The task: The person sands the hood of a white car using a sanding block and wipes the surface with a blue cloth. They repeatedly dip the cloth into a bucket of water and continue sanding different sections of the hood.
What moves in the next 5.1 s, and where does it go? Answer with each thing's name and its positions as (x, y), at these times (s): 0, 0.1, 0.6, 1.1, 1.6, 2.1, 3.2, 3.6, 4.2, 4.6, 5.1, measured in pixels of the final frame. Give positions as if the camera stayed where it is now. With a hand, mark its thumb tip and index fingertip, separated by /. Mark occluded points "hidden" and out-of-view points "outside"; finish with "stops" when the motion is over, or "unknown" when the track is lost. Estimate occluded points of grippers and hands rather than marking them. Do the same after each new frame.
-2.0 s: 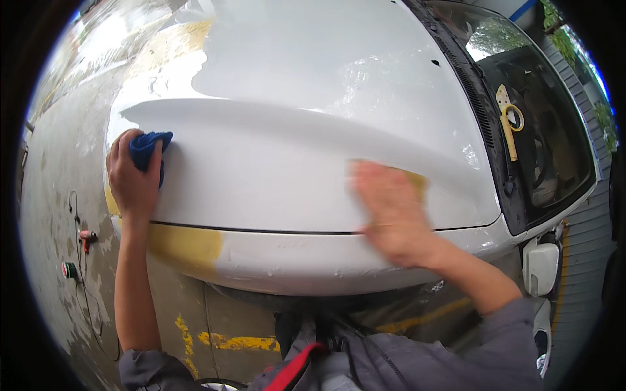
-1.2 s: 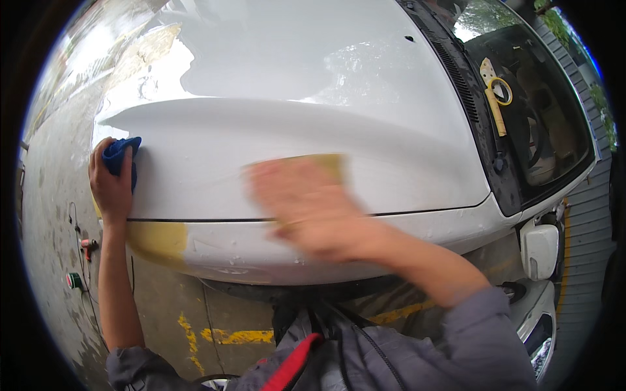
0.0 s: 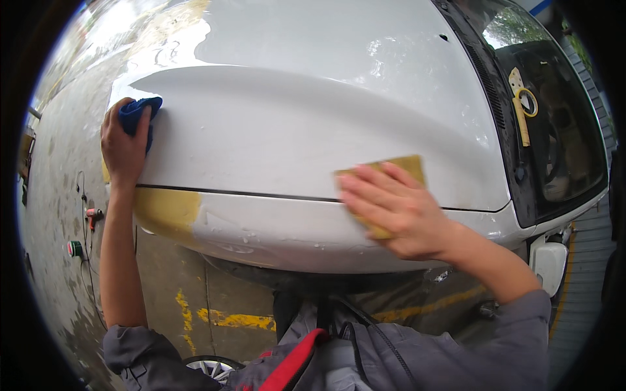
blue cloth: (138, 116) (137, 115) (145, 113) (145, 114) (141, 117) (138, 124) (133, 121) (149, 107) (144, 113) (134, 122) (134, 120)
yellow and black sandpaper pad: (381, 192) (347, 183) (254, 124) (272, 83) (257, 76) (293, 92) (367, 105) (203, 66) (251, 83) (403, 139) (330, 144)
left hand: (143, 108)/(129, 99) (142, 108)/(128, 99) (147, 106)/(132, 96) (152, 108)/(136, 98) (146, 112)/(130, 101) (143, 120)/(128, 110) (141, 117)/(124, 107) (159, 104)/(141, 91) (146, 109)/(130, 99) (139, 116)/(123, 107) (140, 116)/(122, 106)
right hand: (368, 225)/(339, 192) (351, 225)/(318, 190) (228, 170)/(214, 127) (238, 117)/(231, 83) (225, 110)/(220, 76) (258, 124)/(253, 82) (343, 139)/(333, 100) (180, 97)/(170, 75) (239, 118)/(219, 92) (383, 172)/(371, 128) (324, 191)/(297, 151)

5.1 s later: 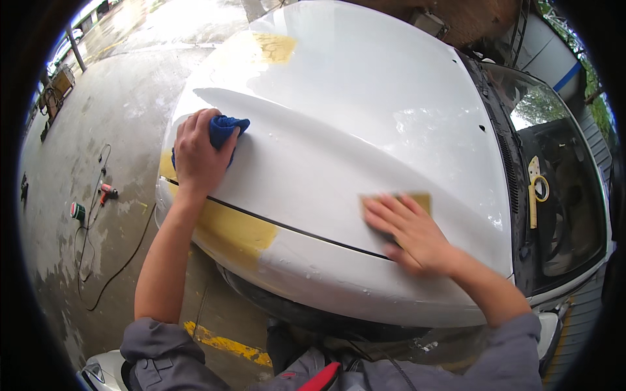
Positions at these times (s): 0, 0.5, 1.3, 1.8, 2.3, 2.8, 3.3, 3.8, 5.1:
blue cloth: (224, 131) (226, 127) (232, 130) (224, 128) (225, 129) (235, 127) (236, 128) (234, 130) (112, 237)
yellow and black sandpaper pad: (395, 214) (328, 177) (404, 241) (442, 251) (384, 196) (368, 154) (355, 139) (364, 166) (446, 243)
left hand: (231, 130)/(216, 113) (231, 126)/(217, 110) (237, 125)/(222, 111) (228, 125)/(214, 110) (229, 125)/(216, 111) (240, 128)/(228, 113) (240, 124)/(228, 109) (238, 127)/(226, 112) (100, 216)/(99, 219)
right hand: (382, 249)/(367, 213) (309, 208)/(294, 171) (384, 283)/(375, 243) (415, 284)/(413, 246) (363, 227)/(351, 190) (348, 178)/(335, 148) (332, 164)/(321, 131) (347, 193)/(333, 159) (481, 256)/(456, 230)

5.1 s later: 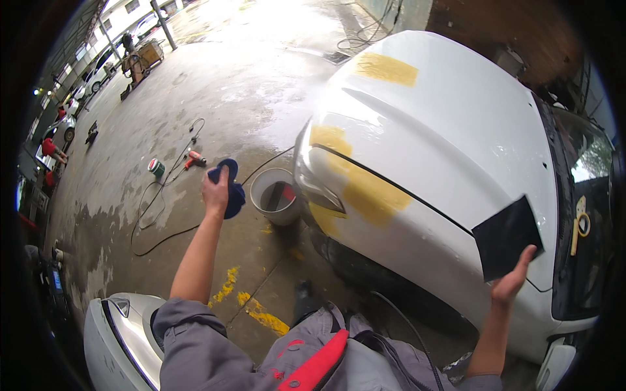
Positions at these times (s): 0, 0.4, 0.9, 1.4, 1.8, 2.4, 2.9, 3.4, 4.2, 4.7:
blue cloth: (229, 188) (258, 183) (280, 200) (285, 216) (276, 148) (388, 127) (501, 219) (533, 285) (532, 287) (534, 291)
yellow and black sandpaper pad: (508, 239) (493, 224) (486, 231) (479, 238) (474, 243) (436, 385) outside (502, 355) (529, 198) (482, 205)
left hand: (225, 166)/(218, 170) (258, 171)/(253, 171) (284, 207)/(279, 203) (280, 213)/(280, 210) (270, 148)/(274, 140) (402, 135)/(400, 119) (505, 225)/(508, 217) (533, 293)/(541, 284) (516, 196)/(523, 197) (471, 228)/(495, 223)
right hand: (530, 248)/(515, 232) (515, 226)/(508, 221) (541, 218)/(544, 235) (522, 224)/(525, 240) (485, 251)/(488, 246) outside/(439, 390) outside (513, 365)/(511, 352) (532, 287)/(544, 283) (543, 292)/(551, 286)

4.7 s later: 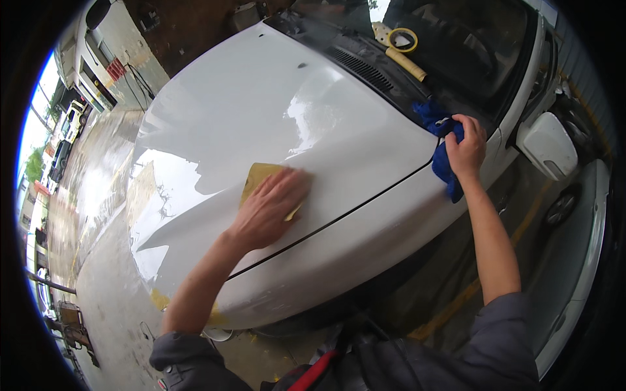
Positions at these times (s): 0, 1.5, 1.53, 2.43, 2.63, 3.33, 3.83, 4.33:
yellow and black sandpaper pad: (271, 192) (292, 183) (287, 187) (292, 182) (295, 178) (328, 157) (330, 152) (347, 140)
left hand: (292, 217)/(302, 183) (307, 204)/(325, 179) (295, 212)/(313, 186) (301, 212)/(323, 179) (311, 204)/(330, 170) (344, 177)/(362, 154) (346, 168)/(364, 142) (375, 162)/(384, 128)

